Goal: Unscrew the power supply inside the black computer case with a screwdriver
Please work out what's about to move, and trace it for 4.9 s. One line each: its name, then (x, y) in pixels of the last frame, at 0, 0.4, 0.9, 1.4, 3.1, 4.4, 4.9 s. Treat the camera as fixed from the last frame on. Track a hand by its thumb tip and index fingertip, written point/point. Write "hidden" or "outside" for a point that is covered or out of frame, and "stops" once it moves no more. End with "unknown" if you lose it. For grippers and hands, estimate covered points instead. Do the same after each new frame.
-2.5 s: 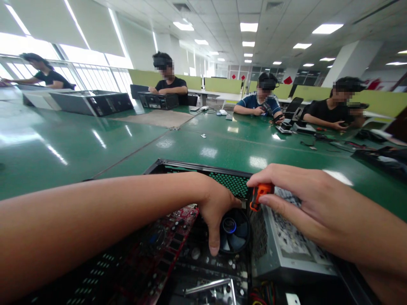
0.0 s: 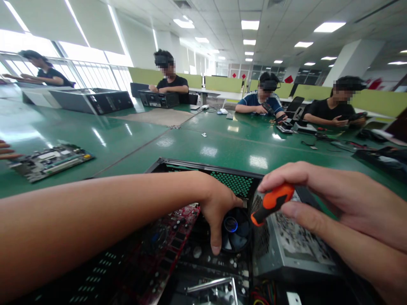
orange and black screwdriver: (271, 203) (266, 188) (262, 189) (264, 189) (260, 223) (305, 185) (288, 155)
left hand: (215, 246)/(247, 214) (213, 247)/(247, 212) (214, 249)/(249, 211) (214, 249)/(246, 206) (214, 253)/(240, 232) (242, 239)/(266, 214) (235, 220)/(259, 188)
right hand: (284, 204)/(261, 192) (273, 187)/(253, 177) (269, 190)/(252, 183) (270, 191)/(253, 183) (263, 233)/(250, 222) (315, 195)/(288, 178) (294, 154)/(276, 148)

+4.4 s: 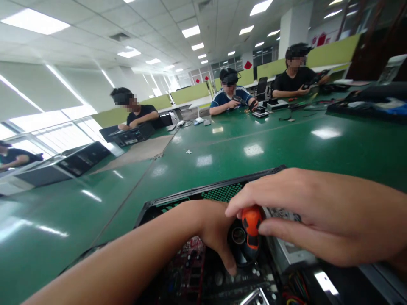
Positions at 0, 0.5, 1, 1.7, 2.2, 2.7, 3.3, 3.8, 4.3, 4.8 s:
orange and black screwdriver: (252, 226) (241, 180) (242, 182) (233, 187) (230, 187) (232, 188) (231, 192) (230, 196) (229, 213) (228, 236)
left hand: (234, 282)/(257, 230) (225, 260)/(245, 202) (230, 260)/(251, 204) (217, 263)/(244, 203) (215, 265)/(239, 202) (213, 270)/(238, 204) (214, 270)/(241, 205) (212, 272)/(238, 209) (213, 273)/(239, 211) (219, 280)/(242, 218)
right hand: (266, 230)/(231, 229) (246, 176)/(229, 176) (246, 180)/(231, 182) (239, 185)/(224, 187) (234, 185)/(220, 188) (236, 186)/(221, 188) (236, 190)/(221, 191) (227, 205)/(225, 200) (241, 211)/(217, 212) (239, 231)/(215, 239)

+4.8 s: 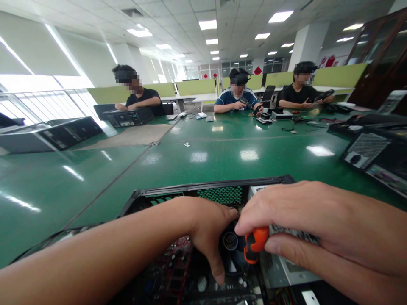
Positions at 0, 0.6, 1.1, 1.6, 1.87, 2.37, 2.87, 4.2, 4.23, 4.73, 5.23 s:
orange and black screwdriver: (255, 244) (255, 244) (275, 259) (254, 256) (252, 204) (255, 208) (255, 208) (254, 241) (254, 242) (261, 250) (257, 247)
left hand: (221, 291)/(245, 222) (220, 286)/(247, 224) (219, 285)/(241, 223) (215, 278)/(241, 222) (209, 293)/(241, 215) (215, 295)/(246, 217) (216, 294)/(250, 216) (219, 291)/(248, 225) (219, 292)/(249, 225) (217, 289)/(243, 224) (217, 282)/(247, 228)
right hand: (268, 240)/(238, 246) (265, 249)/(247, 255) outside/(287, 257) (270, 253)/(240, 263) (266, 207)/(237, 198) (265, 210)/(239, 204) (262, 208)/(238, 204) (268, 242)/(246, 256) (267, 241)/(244, 255) (267, 267)/(259, 257) (272, 247)/(234, 249)

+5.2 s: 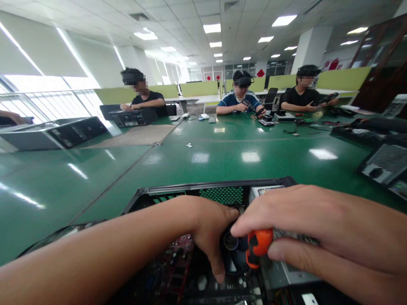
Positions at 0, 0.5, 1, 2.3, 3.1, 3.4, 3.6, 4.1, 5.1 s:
orange and black screwdriver: (258, 247) (256, 204) (254, 207) (255, 228) (264, 246) (258, 230) (258, 200) (254, 206) (255, 222)
left hand: (217, 282)/(248, 230) (217, 289)/(251, 217) (216, 292)/(248, 214) (218, 287)/(250, 218) unknown
right hand: (273, 248)/(235, 248) (263, 203)/(237, 196) (258, 208)/(236, 203) (269, 225)/(241, 223) (261, 268)/(263, 247) (272, 229)/(242, 225) (266, 203)/(242, 194) (259, 205)/(236, 199) (265, 222)/(238, 221)

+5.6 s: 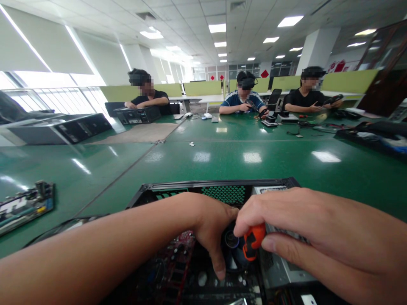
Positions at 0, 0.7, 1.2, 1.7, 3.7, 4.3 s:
orange and black screwdriver: (253, 241) (251, 242) (253, 208) (252, 209) (247, 186) (245, 187)
left hand: (219, 288)/(242, 250) (218, 285)/(246, 237) (216, 287)/(248, 218) (214, 287)/(248, 219) (208, 253)/(239, 203) (208, 259)/(239, 208)
right hand: (268, 243)/(253, 266) (268, 243)/(239, 251) (261, 208)/(241, 205) (258, 210)/(242, 212) (254, 188)/(236, 176) (250, 189)/(228, 178)

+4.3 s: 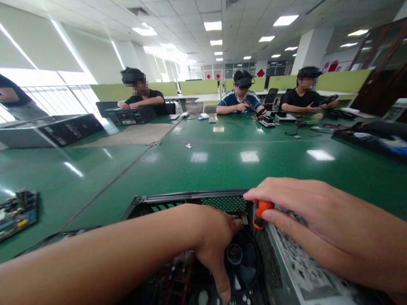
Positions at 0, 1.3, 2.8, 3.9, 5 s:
orange and black screwdriver: (262, 213) (264, 211) (259, 284) (272, 286) (263, 219)
left hand: (219, 301)/(248, 225) (223, 301)/(251, 223) (201, 299)/(242, 261) unknown
right hand: (268, 216)/(241, 202) (269, 216)/(242, 204) (265, 281)/(239, 275) (275, 296)/outside (270, 221)/(266, 242)

